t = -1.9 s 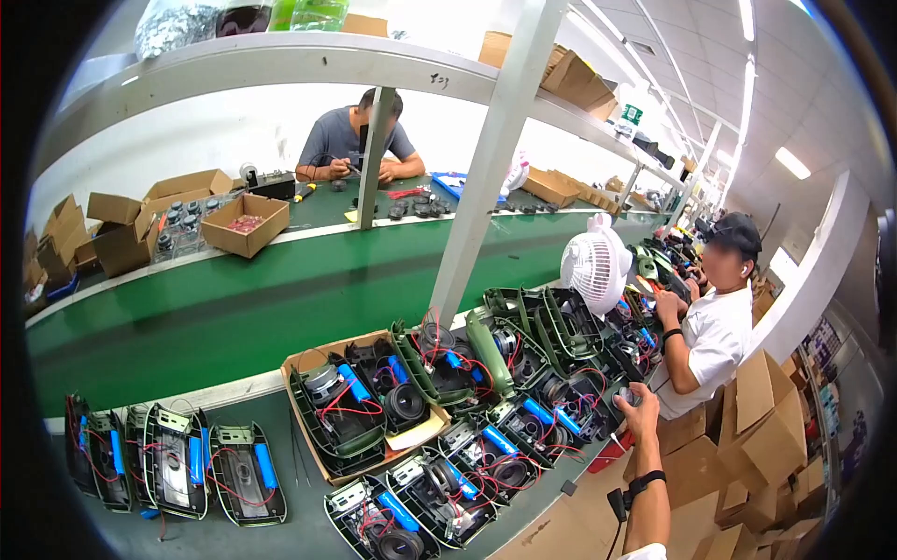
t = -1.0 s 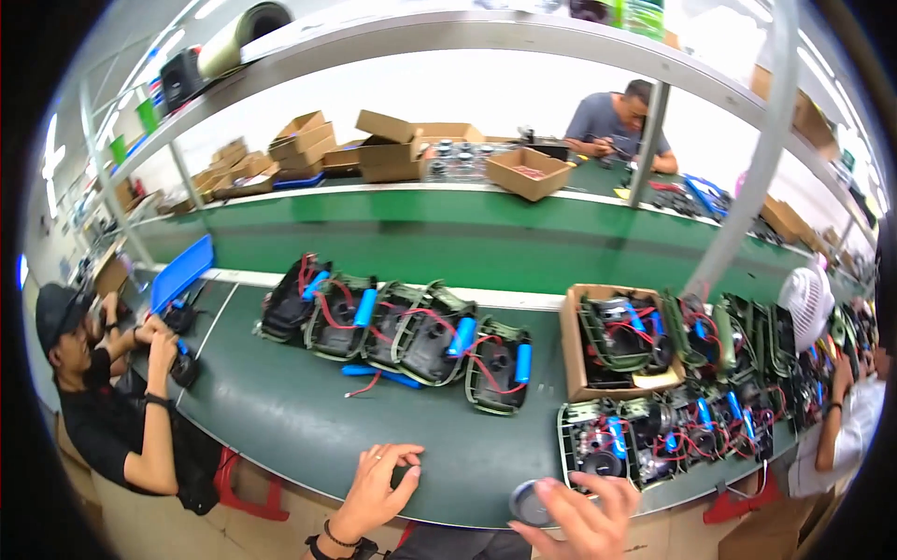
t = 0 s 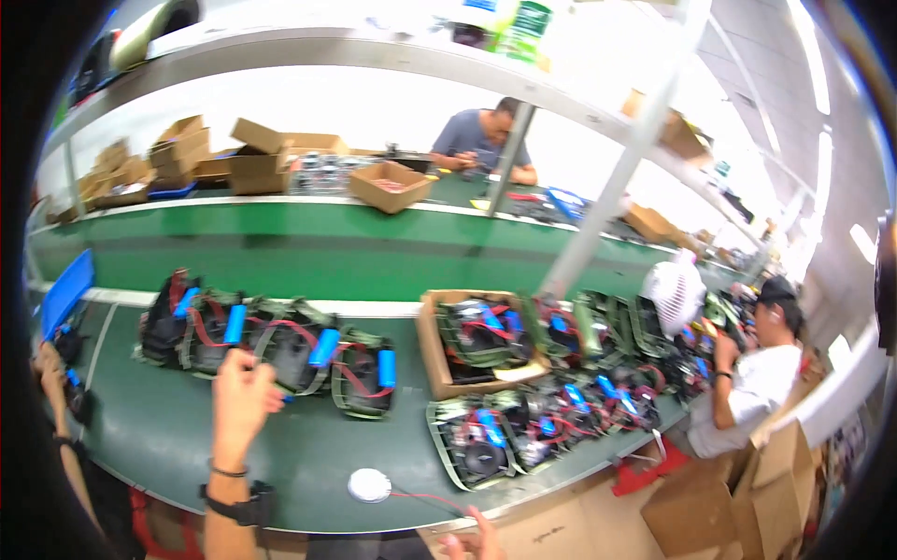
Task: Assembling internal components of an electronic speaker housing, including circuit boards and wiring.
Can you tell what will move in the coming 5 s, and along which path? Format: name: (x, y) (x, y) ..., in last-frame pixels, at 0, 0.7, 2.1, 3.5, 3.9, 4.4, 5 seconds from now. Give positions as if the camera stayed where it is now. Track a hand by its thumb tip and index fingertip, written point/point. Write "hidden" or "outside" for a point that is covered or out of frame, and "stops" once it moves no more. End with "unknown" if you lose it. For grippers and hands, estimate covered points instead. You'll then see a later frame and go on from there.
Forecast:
green speaker housing with blue battery: (297, 350) (302, 483) stops
left hand: (265, 367)/(255, 366) (281, 529)/(270, 521) (322, 493)/(309, 450) (316, 504)/(300, 455) (329, 505)/(319, 457) (333, 506)/(327, 458) (315, 502)/(297, 453)
right hand: (450, 538)/(474, 512) (467, 518)/(469, 514) (379, 499)/(381, 490) (342, 505)/(345, 498) (356, 509)/(359, 502) (354, 509)/(357, 500) (344, 510)/(340, 488)

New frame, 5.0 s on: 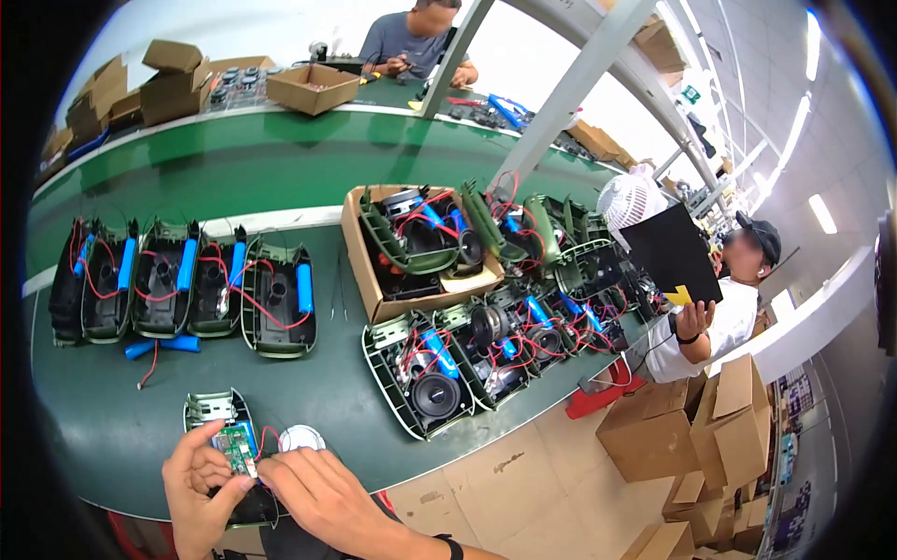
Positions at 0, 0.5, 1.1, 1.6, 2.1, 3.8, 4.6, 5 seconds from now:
round speaker driver: (301, 441) (301, 441) (301, 441) (301, 441) (301, 441) (301, 441) (325, 440) (233, 434)
small green circuit board: (235, 448) (239, 443) (218, 454) (221, 450) (231, 455) (223, 452) (222, 467) (218, 482)
left hand: (247, 480)/(214, 418) (253, 477)/(214, 418) (231, 484)/(209, 471) (225, 479)/(209, 467) (220, 482)/(217, 466) (220, 486)/(203, 468) (222, 499)/(209, 486) (246, 516)/(230, 508)
right hand: (280, 486)/(268, 460) (324, 475)/(341, 455) (336, 456)/(342, 443) (335, 453)/(339, 442) (336, 453)/(340, 442) (331, 457)/(337, 425) (325, 460)/(327, 407) (223, 448)/(220, 412)

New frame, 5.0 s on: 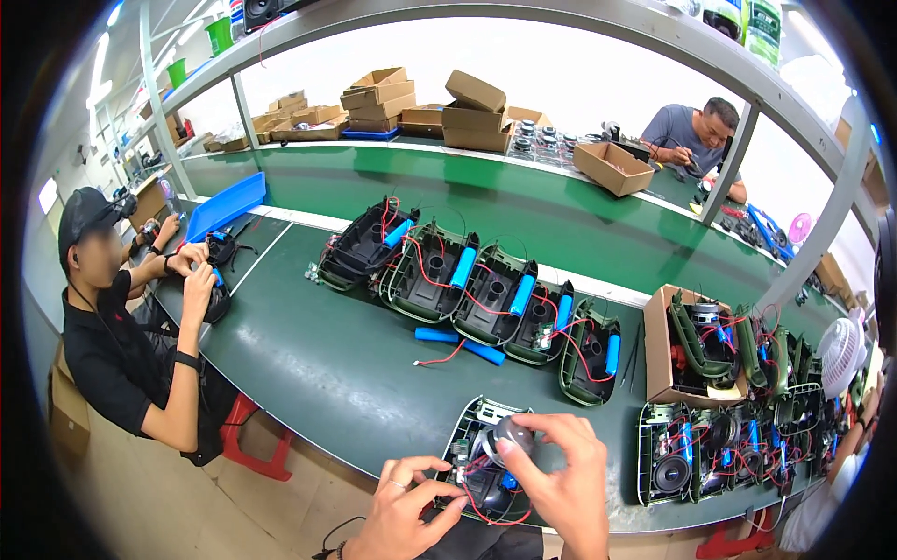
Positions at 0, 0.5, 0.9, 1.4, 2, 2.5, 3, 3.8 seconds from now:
round speaker driver: (507, 441) (492, 442) (492, 442) (564, 441) (571, 451) (597, 443) (608, 312) hidden
green speaker housing with blue battery: (485, 459) (485, 459) (485, 459) (560, 460) (568, 465) (590, 458) (604, 332) (614, 330)
green speaker housing with blue battery: (591, 356) (591, 356) (591, 356) (591, 356) (589, 357) (582, 329) (478, 434) (564, 383)
small green circuit board: (460, 469) (454, 464) (463, 461) (553, 466) (557, 484) (579, 480) (595, 335) hidden
left hand: (461, 504)/(457, 492) (448, 494)/(443, 446) (455, 491)/(455, 440) (524, 495)/(521, 433) (566, 384)/(543, 386) (556, 363)/(546, 389) (436, 480)/(446, 487) (526, 485)/(499, 479)
right hand: (505, 449)/(520, 422) (564, 473)/(570, 460) (594, 510)/(600, 504) (572, 520)/(595, 499) (574, 514)/(595, 487) (596, 510)/(604, 492) (624, 378)/(633, 367) (577, 461)/(609, 427)

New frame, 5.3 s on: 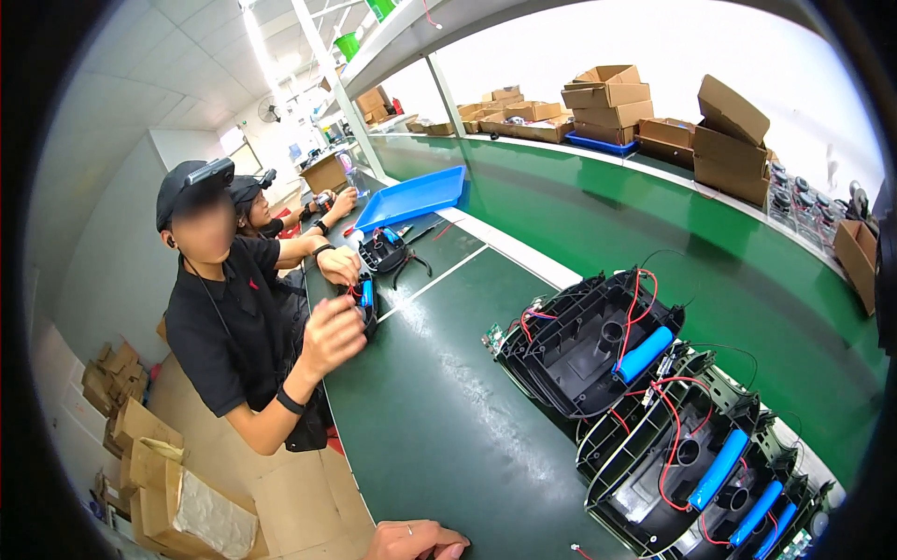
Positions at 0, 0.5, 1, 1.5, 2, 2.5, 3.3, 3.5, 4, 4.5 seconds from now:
left hand: (462, 546)/(462, 543) (464, 546)/(461, 542) (470, 540)/(470, 534) (478, 533)/(476, 529) (477, 532)/(475, 528) (471, 540)/(473, 531) outside stops

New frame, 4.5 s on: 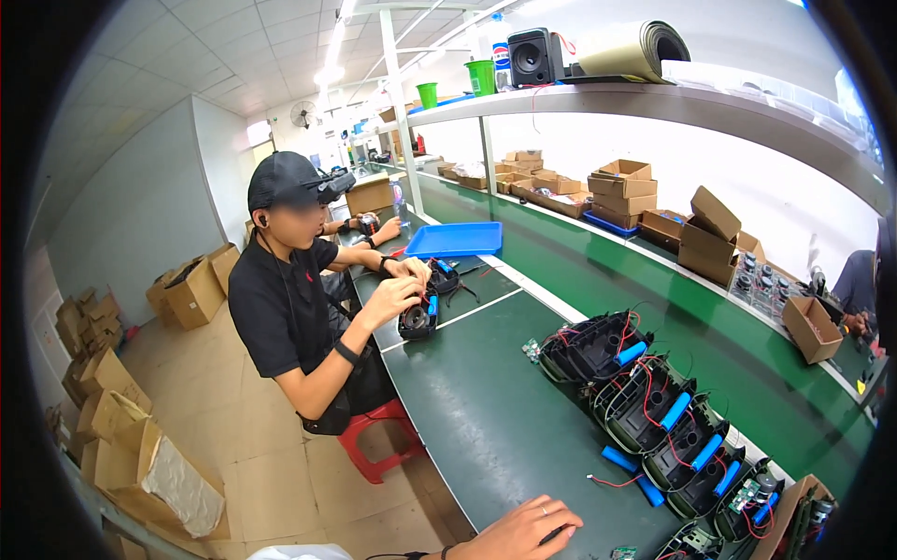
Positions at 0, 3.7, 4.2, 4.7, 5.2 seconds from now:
black speaker housing with driver and battery: (418, 316) (418, 316) (418, 316) (432, 324) (470, 372)
right hand: outside outside outside outside (466, 462)/(521, 426)

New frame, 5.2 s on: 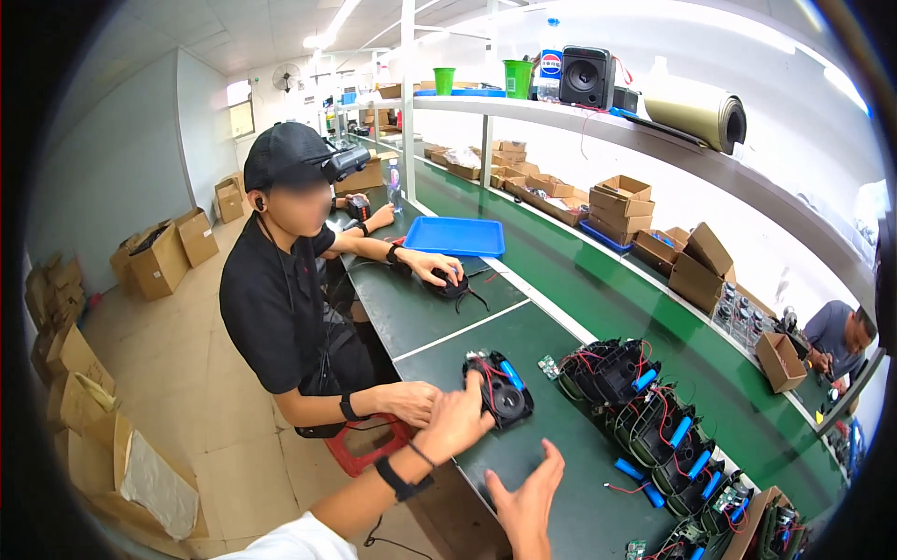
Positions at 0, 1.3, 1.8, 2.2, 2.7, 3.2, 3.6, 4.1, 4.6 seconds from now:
black speaker housing with driver and battery: (498, 389) (507, 428) stops
small green circuit board: hidden (450, 395) (440, 403) (471, 398) (464, 394) (466, 396) (467, 399) stops
left hand: (489, 415)/(476, 386) (459, 414)/(465, 383) (441, 411)/(441, 402) (465, 405)/(455, 398) (462, 402)/(455, 393) (462, 402)/(456, 392) (465, 406)/(460, 397) (472, 408)/(465, 397) (474, 407)/(467, 397)
right hand: (497, 475)/(549, 442) (506, 465)/(560, 423) stops

